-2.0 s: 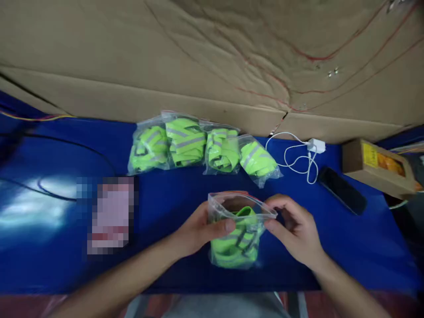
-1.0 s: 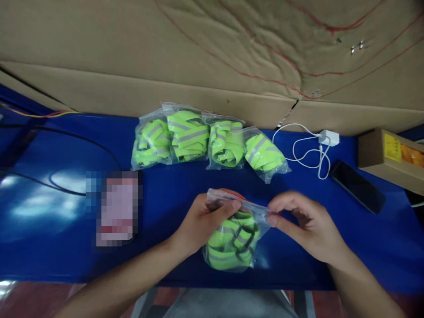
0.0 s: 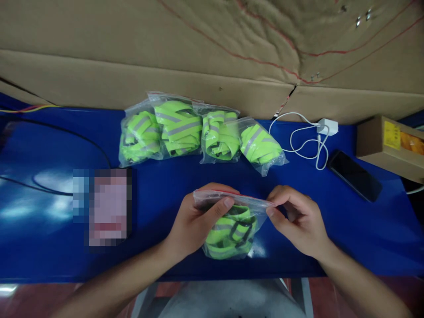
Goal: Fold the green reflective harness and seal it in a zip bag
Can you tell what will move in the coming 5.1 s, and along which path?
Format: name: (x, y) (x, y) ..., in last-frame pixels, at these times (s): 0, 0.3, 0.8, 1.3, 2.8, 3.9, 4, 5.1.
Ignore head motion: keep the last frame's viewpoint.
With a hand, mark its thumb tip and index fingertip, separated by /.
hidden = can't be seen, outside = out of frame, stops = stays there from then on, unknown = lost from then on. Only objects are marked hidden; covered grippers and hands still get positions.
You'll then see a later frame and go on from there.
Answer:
zip bag packed with green harness: (231, 226) (233, 229) (237, 234) (238, 238) (241, 251) (239, 270) (237, 275) (251, 184)
left hand: (235, 196)/(238, 197) (238, 201)/(240, 200) (252, 224)/(247, 200) (250, 220)/(249, 204) (257, 229)/(255, 215) (268, 250)/(268, 220) (268, 255)/(269, 225) (231, 213)/(245, 175)
right hand: (267, 208)/(273, 212) (265, 211)/(270, 216) (264, 212)/(267, 216) (259, 211)/(261, 216) (256, 220)/(261, 223) (247, 227)/(252, 233) (244, 228)/(243, 228) (257, 204)/(256, 187)

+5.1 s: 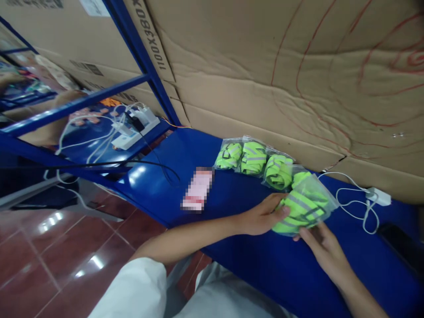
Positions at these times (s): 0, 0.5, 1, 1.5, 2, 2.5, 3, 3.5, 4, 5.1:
zip bag packed with green harness: (303, 206) (341, 191) stops
green reflective harness: (229, 155) (234, 153) (225, 160) (221, 153) (292, 218) (285, 211) (286, 212) (293, 200) (305, 208) (301, 200)
clear zip bag: (229, 153) (232, 149) (224, 156) (222, 149) (300, 216) (292, 218) (292, 217) (288, 201) (300, 205) (340, 208)
left hand: (295, 212)/(301, 198) (237, 162)/(235, 148) (224, 150)/(227, 141) (229, 159)/(240, 151) (291, 234)/(309, 240) (309, 265)/(295, 248) (303, 247)/(296, 254) (274, 193)/(266, 200) (282, 201)/(273, 196) (287, 206)/(278, 196)
right hand: (304, 225)/(300, 217) (362, 203)/(365, 197) (314, 218)/(320, 201) (300, 224)/(297, 210) (326, 222)/(320, 215) (301, 239)/(299, 242) (301, 240)/(305, 245) (316, 218)/(301, 215) (328, 214)/(323, 208) (379, 217)/(378, 215)

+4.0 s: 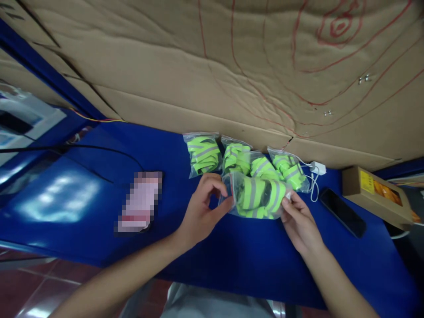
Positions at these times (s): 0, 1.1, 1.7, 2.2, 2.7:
green reflective harness: (261, 197) (258, 191) (241, 183) (244, 190) (258, 223)
clear zip bag: (255, 196) (289, 191) (341, 186) (294, 158) (294, 158)
left hand: (235, 199)/(225, 196) (242, 202)/(233, 192) (215, 174)/(218, 171) (221, 177)/(226, 176) (252, 207)/(234, 206)
right hand: (281, 198)/(278, 192) (318, 192)/(317, 190) (373, 195)/(388, 199) (335, 186)/(332, 190) (262, 223)/(265, 201)

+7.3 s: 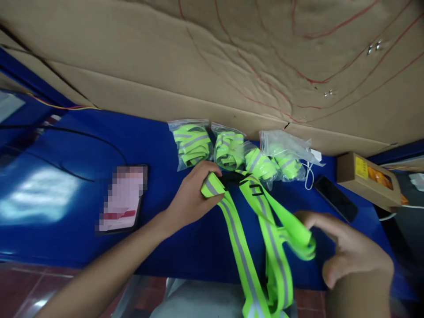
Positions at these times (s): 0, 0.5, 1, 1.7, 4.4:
green reflective harness: (258, 234) (262, 251) (254, 246) (260, 250) (249, 208)
left hand: (221, 190)/(221, 179) (234, 223)/(234, 231) (232, 198)/(230, 184) (243, 220)/(246, 211) (138, 170)/(124, 162)
right hand: (308, 269)/(300, 235) (250, 231)/(252, 197) (257, 211)/(264, 216) (251, 212)/(251, 210) (382, 216)/(412, 211)

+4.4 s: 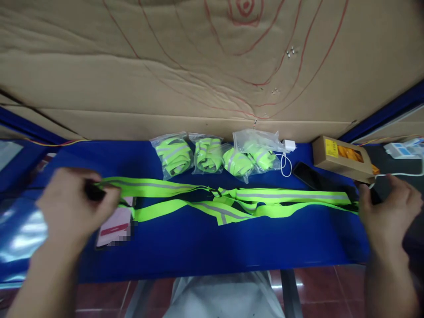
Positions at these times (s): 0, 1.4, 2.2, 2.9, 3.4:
green reflective harness: (225, 201) (240, 206) (233, 201) (229, 205) (227, 207)
left hand: (122, 185)/(108, 179) (212, 201)/(211, 179) (212, 180)/(204, 186) (197, 163)/(192, 164) (190, 192)/(211, 187)
right hand: (353, 188)/(376, 177) (253, 198)/(245, 192) (214, 210)/(208, 202) (225, 277)/(218, 265) (245, 218)/(236, 206)

